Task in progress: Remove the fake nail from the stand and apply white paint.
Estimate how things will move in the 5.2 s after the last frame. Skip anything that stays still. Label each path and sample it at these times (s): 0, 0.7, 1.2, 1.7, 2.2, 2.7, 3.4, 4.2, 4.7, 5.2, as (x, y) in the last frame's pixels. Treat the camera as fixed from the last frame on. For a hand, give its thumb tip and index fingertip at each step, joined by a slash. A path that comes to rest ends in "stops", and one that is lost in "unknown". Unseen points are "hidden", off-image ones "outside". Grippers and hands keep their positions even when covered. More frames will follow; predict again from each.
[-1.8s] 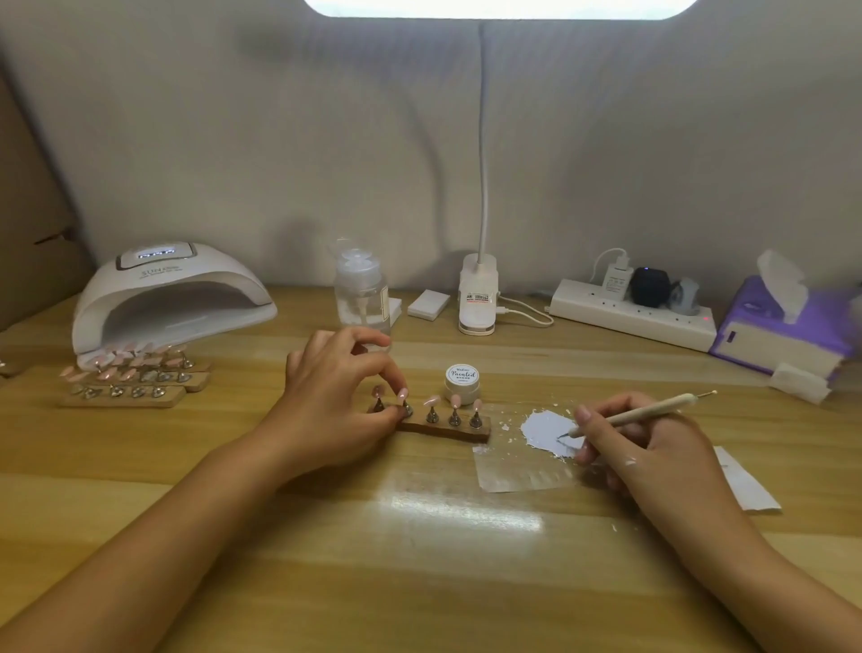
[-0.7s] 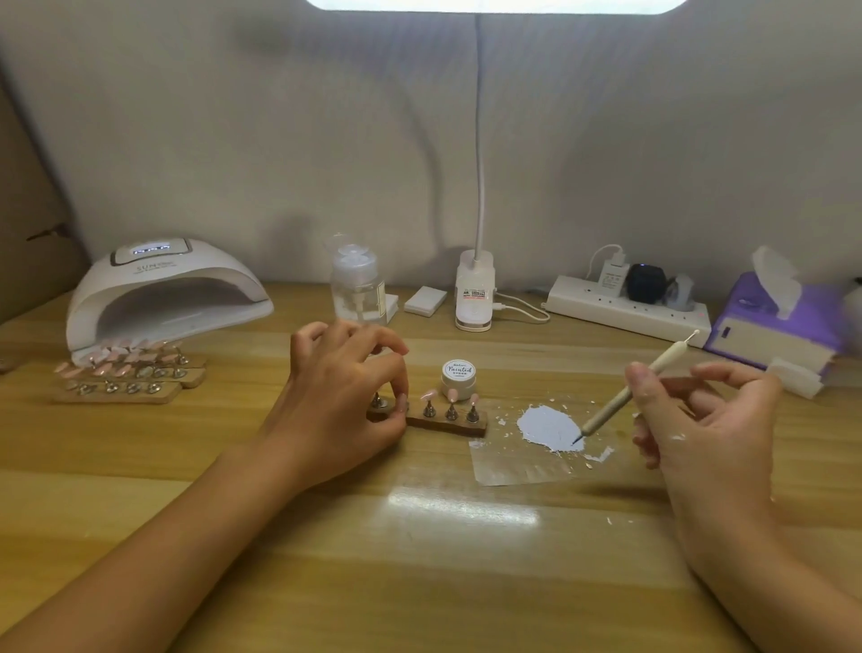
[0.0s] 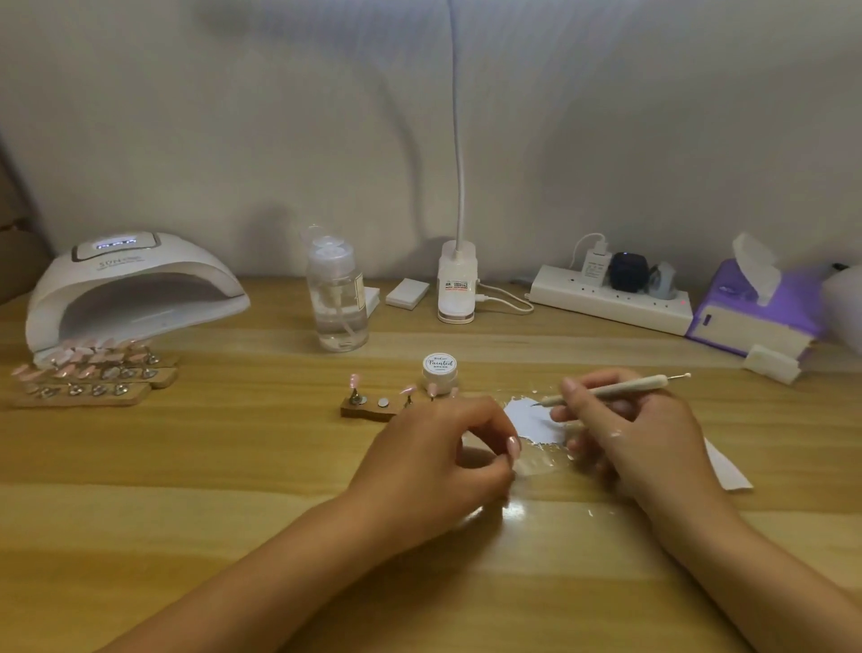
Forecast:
white nail dotting pen: (613, 390) (644, 389) (627, 436) (624, 437) (623, 436) (650, 434) (623, 420) (630, 448) (621, 443) (620, 444)
right hand: (568, 374)/(565, 392) (580, 361)/(579, 363) (539, 429)/(566, 440) (536, 433)/(563, 440) (535, 429)/(564, 439) (554, 398)/(589, 424) (560, 411)/(585, 425) (534, 417)/(578, 447) (540, 438)/(563, 447) (534, 433)/(563, 449)

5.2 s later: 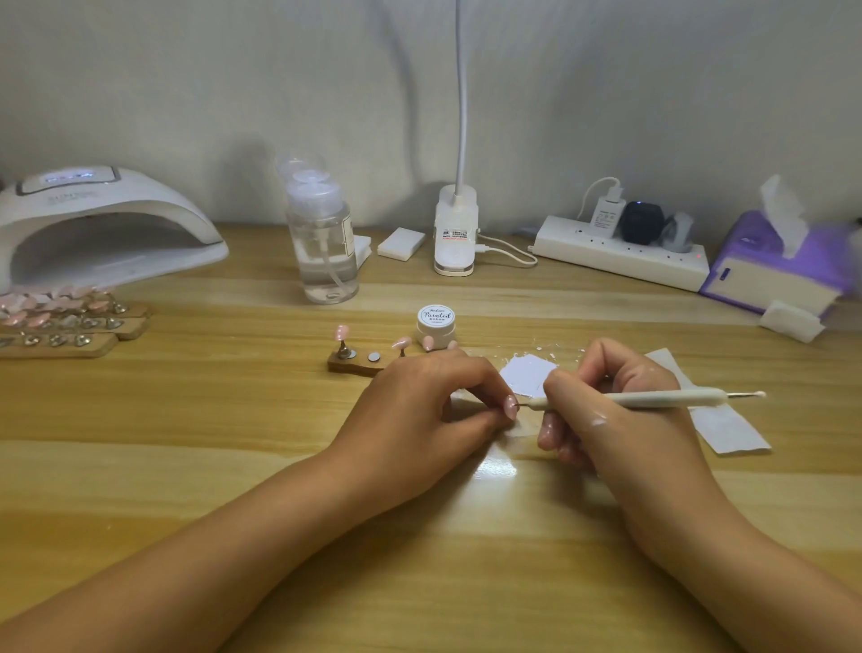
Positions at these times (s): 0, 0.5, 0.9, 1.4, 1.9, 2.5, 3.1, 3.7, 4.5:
white nail dotting pen: (640, 400) (641, 400) (664, 376) (664, 378) (643, 400) stops
right hand: (542, 389)/(574, 406) (545, 385)/(581, 405) (570, 333)/(610, 371) (582, 358)/(609, 379) (543, 394)/(574, 411) (545, 390)/(575, 411) (550, 397)/(570, 409) (547, 386)/(585, 407) (542, 370)/(581, 394)

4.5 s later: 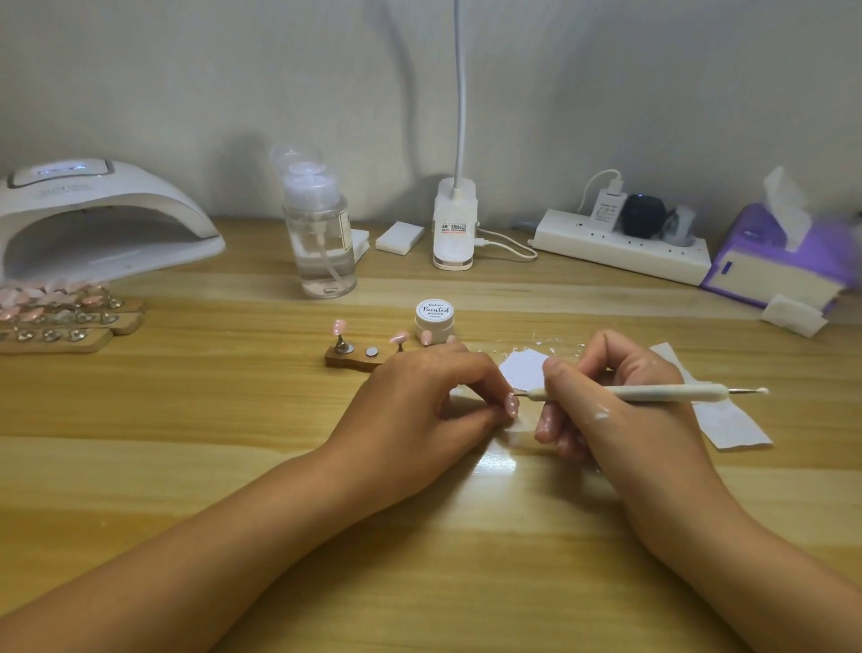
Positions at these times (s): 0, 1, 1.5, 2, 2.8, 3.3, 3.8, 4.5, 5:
white nail dotting pen: (642, 393) (693, 368) (641, 390) (642, 390) (642, 392) (643, 392) (659, 389) (647, 368) (692, 398)
right hand: (541, 364)/(580, 389) (589, 345)/(629, 365) (542, 374)/(579, 391) (544, 372)/(581, 390) (540, 381)/(575, 399) (546, 387)/(582, 407) (547, 369)/(593, 393) (572, 366)/(598, 381) (586, 295)/(616, 340)

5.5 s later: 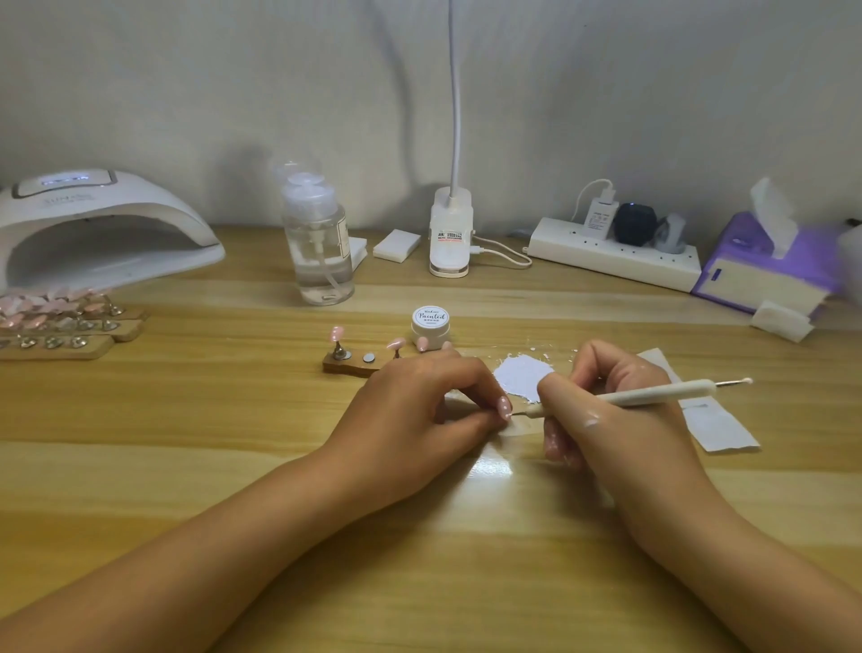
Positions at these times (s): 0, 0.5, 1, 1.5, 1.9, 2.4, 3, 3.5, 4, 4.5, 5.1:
white nail dotting pen: (630, 397) (628, 393) (619, 396) (615, 395) (685, 387) (679, 384) (671, 381) (670, 380) (664, 367) (612, 380) (605, 382)
pink fake nail on metal holder: (504, 407) (500, 407) (495, 408) (493, 410) (493, 414) (354, 245) (363, 346) (356, 351) stops
pink fake nail on metal holder: (396, 347) (396, 347) (396, 347) (396, 347) (396, 347) (396, 347) (396, 347) (387, 350) (389, 355) (492, 409) (492, 415)
left hand: (503, 413)/(508, 412) (499, 413)/(501, 412) (495, 415)/(497, 413) (490, 414)/(493, 415) (486, 416)/(494, 419) (364, 258)/(362, 250) (367, 345)/(365, 341) (397, 358)/(390, 343) (397, 352)/(383, 350) (486, 420)/(494, 422) (488, 422)/(493, 424)
right hand: (544, 398)/(568, 411) (543, 392)/(571, 405) (527, 381)/(563, 401) (524, 370)/(562, 398) (595, 329)/(630, 366) (597, 319)/(617, 357) (586, 325)/(610, 363) (583, 323)/(605, 363) (598, 310)/(587, 323) (553, 362)/(573, 381) (550, 369)/(567, 386)

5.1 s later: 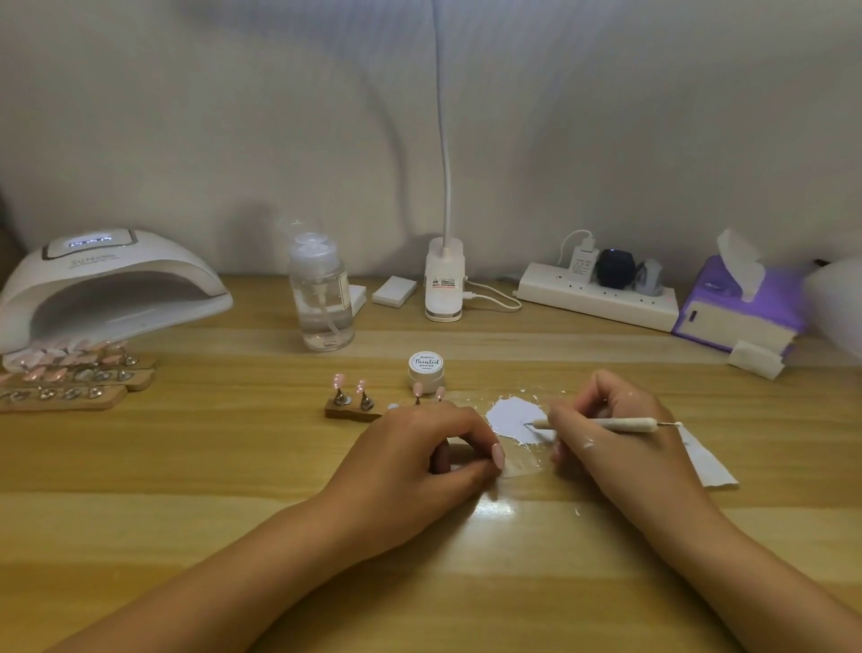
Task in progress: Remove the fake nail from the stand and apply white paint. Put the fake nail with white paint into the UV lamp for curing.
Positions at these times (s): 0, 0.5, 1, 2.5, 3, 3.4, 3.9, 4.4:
white nail dotting pen: (602, 424) (612, 420) (545, 406) (697, 360) (823, 371) (818, 386) (831, 346) (620, 391)
pink fake nail on metal holder: (498, 458) (506, 453) (559, 432) (737, 381) outside outside outside (647, 436)
left hand: (495, 465)/(500, 466) (495, 465)/(504, 467) (564, 470)/(552, 449) (751, 417)/(727, 401) outside outside (860, 413)/outside (641, 440)/(631, 431)
right hand: (551, 412)/(567, 428) (551, 369)/(573, 391) (567, 416)/(526, 381) outside outside unknown

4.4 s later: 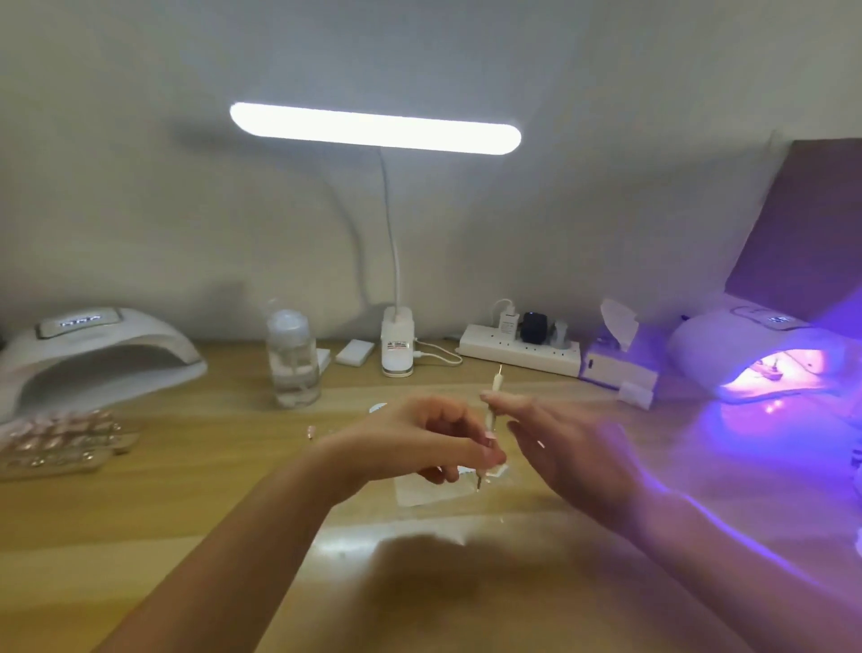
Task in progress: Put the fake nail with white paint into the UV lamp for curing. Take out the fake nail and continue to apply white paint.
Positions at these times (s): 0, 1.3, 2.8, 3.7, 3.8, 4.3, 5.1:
white nail dotting pen: (490, 424) (542, 413) (523, 452) (539, 439) (535, 443) (522, 452) (522, 459)
pink fake nail on metal holder: (493, 450) (447, 474) stops
left hand: (505, 457)/(498, 451) (450, 484)/(450, 480) stops
right hand: (515, 427)/(487, 394) (502, 401)/(509, 411) (470, 445)/(491, 458) (492, 396)/(499, 424) (488, 416)/(502, 433) (479, 435)/(501, 454) (466, 448)/(489, 461)

